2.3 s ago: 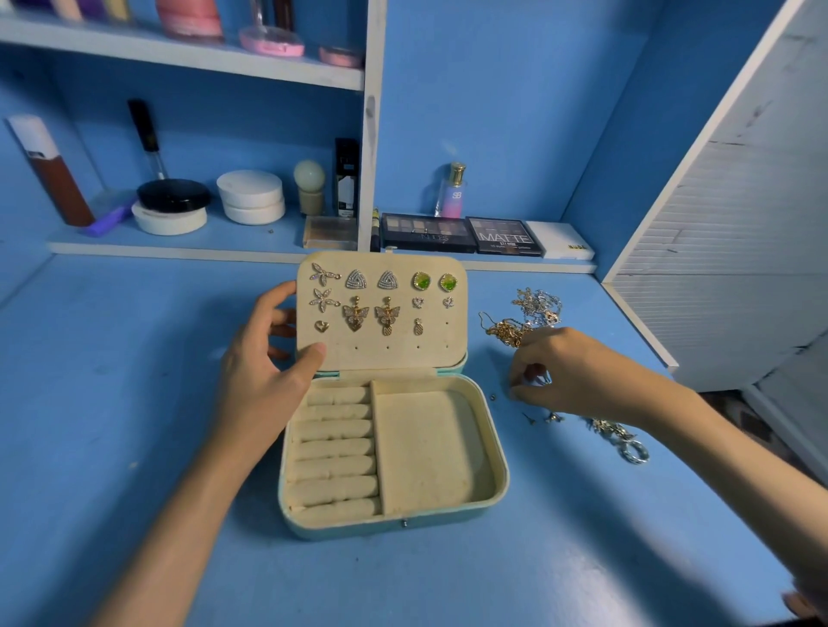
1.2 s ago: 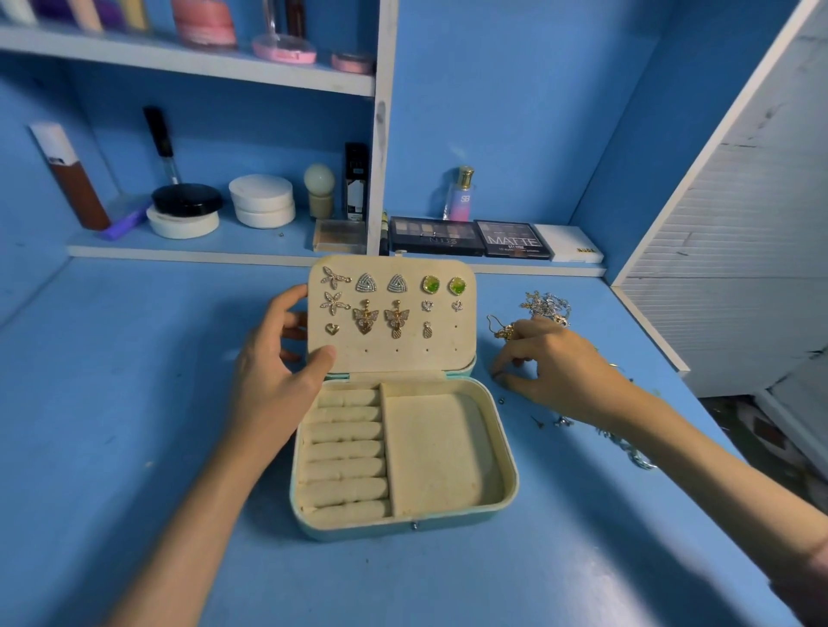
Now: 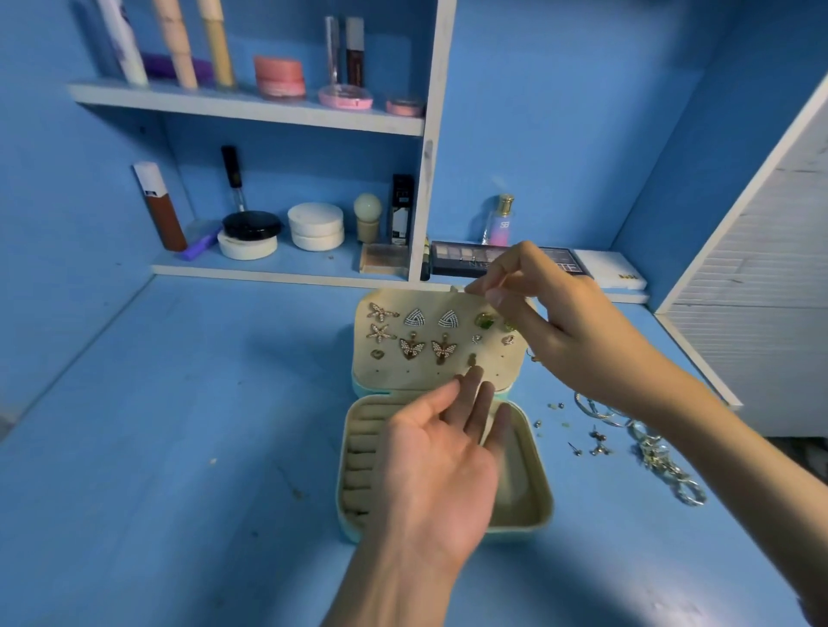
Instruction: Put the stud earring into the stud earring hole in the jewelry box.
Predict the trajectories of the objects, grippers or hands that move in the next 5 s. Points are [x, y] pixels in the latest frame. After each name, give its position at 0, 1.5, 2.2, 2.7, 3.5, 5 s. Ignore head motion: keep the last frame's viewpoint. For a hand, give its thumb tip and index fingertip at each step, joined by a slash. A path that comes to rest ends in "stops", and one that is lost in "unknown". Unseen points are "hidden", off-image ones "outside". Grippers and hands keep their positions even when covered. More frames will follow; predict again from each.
cream hinged earring panel of the jewelry box: [437, 340] [446, 418] [446, 420] [446, 415] [446, 353] [432, 336]
left hand: [471, 391]/[485, 367] [487, 443]/[481, 405] [473, 442]/[479, 404] [492, 470]/[476, 407] [475, 418]/[473, 370] [378, 365]/[374, 318]
right hand: [488, 289]/[491, 292] [475, 397]/[472, 399] [476, 397]/[470, 408] [490, 392]/[478, 396] [529, 371]/[525, 359] [608, 425]/[592, 432]

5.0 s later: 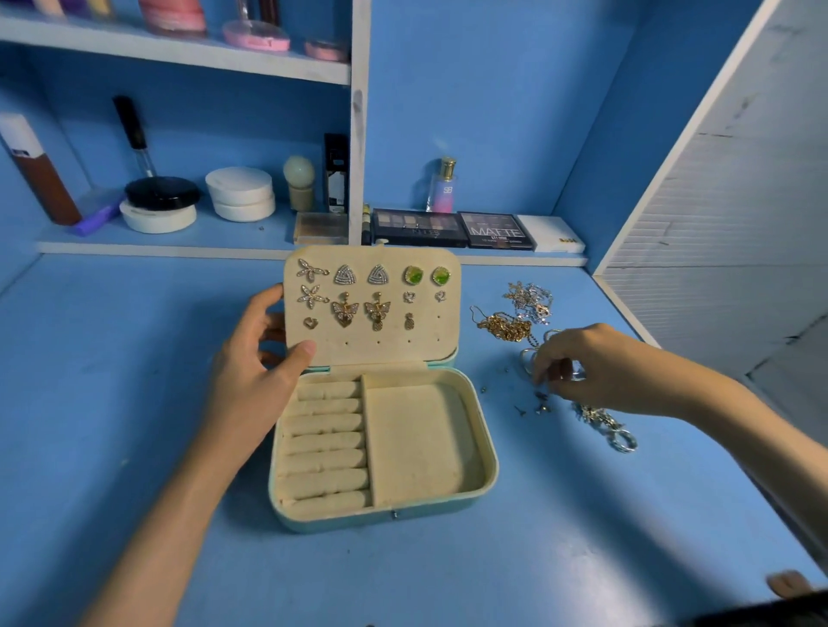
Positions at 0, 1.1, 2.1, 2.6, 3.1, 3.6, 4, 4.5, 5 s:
small dark stud earring: hidden [535, 393] [434, 318] [431, 315] [436, 320] stops
right hand: [549, 384]/[534, 392] [540, 384]/[536, 385] [435, 315]/[443, 325] [438, 309]/[439, 313] [498, 365]/[497, 364] [506, 381]/[503, 385] [494, 377]/[490, 380] [490, 326]/[487, 331] [438, 240]/[434, 243]

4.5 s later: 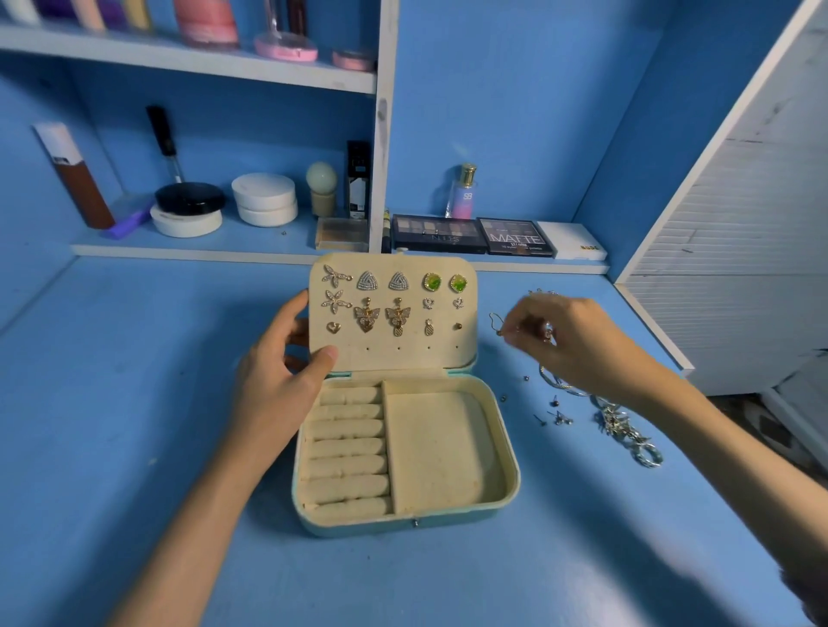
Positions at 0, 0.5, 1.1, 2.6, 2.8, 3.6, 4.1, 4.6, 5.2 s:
cream hinged earring panel of the jewelry box: [393, 313] [395, 311] [399, 313] [408, 401] stops
left hand: [337, 350]/[326, 287] [338, 348]/[319, 288] [459, 362]/[471, 340] [465, 410]/[490, 380] [506, 440]/[497, 383] [523, 452]/[505, 388] [518, 453]/[501, 390] [509, 435]/[497, 382] [500, 445]/[488, 381]
right hand: [511, 334]/[508, 339] [461, 248]/[457, 251] [473, 260]/[475, 260] [481, 362]/[479, 365] [480, 367]/[479, 371] [477, 364]/[475, 368] [474, 369]/[468, 369] [474, 376]/[468, 379] [471, 370]/[464, 378]

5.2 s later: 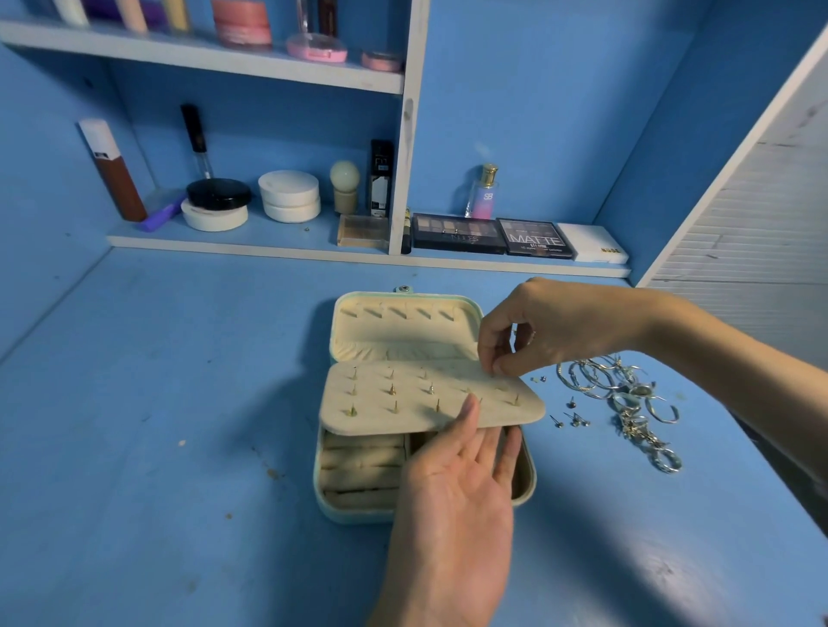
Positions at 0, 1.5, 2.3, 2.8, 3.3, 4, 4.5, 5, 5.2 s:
cream hinged earring panel of the jewelry box: [428, 396] [429, 348] [418, 309] stops
tiny silver stud earring: hidden hidden hidden hidden [574, 403] [438, 363] [358, 355] stops
left hand: [521, 439]/[508, 378] [531, 407]/[502, 353] [358, 309]/[343, 279] [363, 344]/[343, 281] [362, 342]/[342, 282] [355, 340]/[342, 279] [347, 338]/[341, 279] stops
right hand: [490, 367]/[482, 375] [510, 357]/[506, 350] [497, 330]/[495, 323] [524, 347]/[506, 334] [578, 407]/[562, 408] [445, 366]/[435, 363] [364, 355]/[350, 349] stops

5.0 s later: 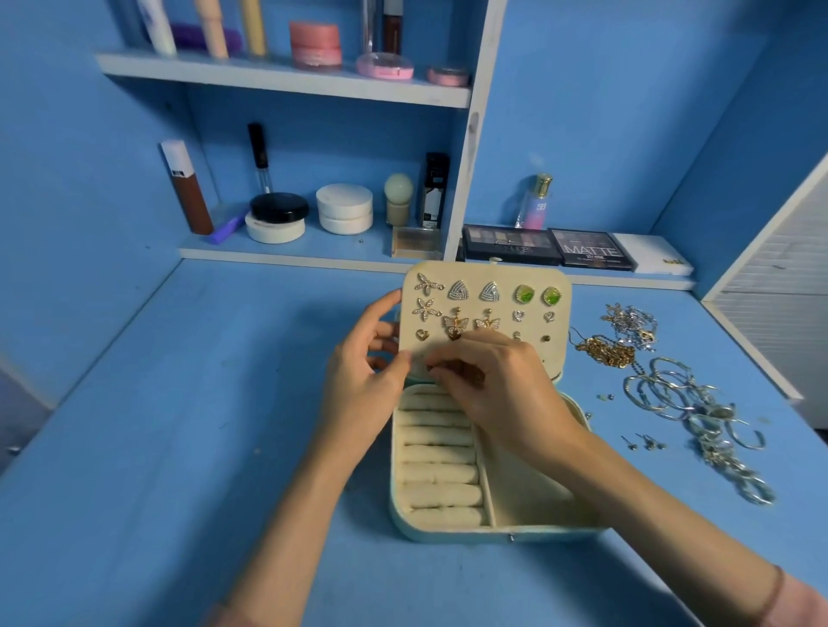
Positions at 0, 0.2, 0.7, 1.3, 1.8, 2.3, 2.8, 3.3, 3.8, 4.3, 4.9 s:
left hand: [410, 351]/[413, 290] [415, 348]/[413, 289] [408, 354]/[412, 291] [426, 357]/[412, 290] stops
right hand: [434, 368]/[419, 360] [432, 365]/[417, 359] [430, 358]/[426, 353] [499, 348]/[482, 345] [598, 362]/[595, 366] [591, 411]/[598, 410] [590, 419]/[591, 420] [596, 419]/[595, 421] [608, 413]/[600, 416] [603, 416]/[598, 416] [620, 427]/[623, 436]

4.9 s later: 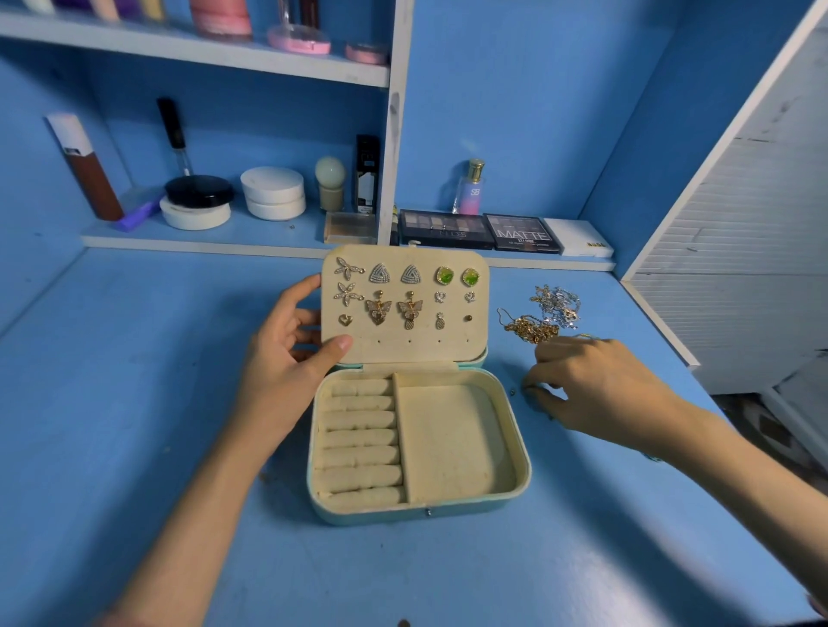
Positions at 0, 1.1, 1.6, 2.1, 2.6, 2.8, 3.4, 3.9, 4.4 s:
cream hinged earring panel of the jewelry box: [405, 304] [423, 340] [422, 382] [425, 380] [425, 381] [424, 384] [425, 388] [425, 383] [427, 349]
left hand: [349, 339]/[328, 276] [353, 362]/[343, 318] [331, 370]/[329, 332] [331, 372]/[328, 332] [335, 374]/[327, 333] [330, 373]/[327, 332] [334, 382]/[326, 332] [336, 382]/[322, 326] [351, 361]/[325, 320]
right hand: [540, 399]/[543, 408] [482, 290]/[479, 295] [349, 348]/[348, 355] [346, 351]/[350, 359] [349, 353]/[343, 354] [353, 354]/[345, 355] [343, 362]/[340, 365] [361, 346]/[340, 333] [487, 308]/[461, 317]

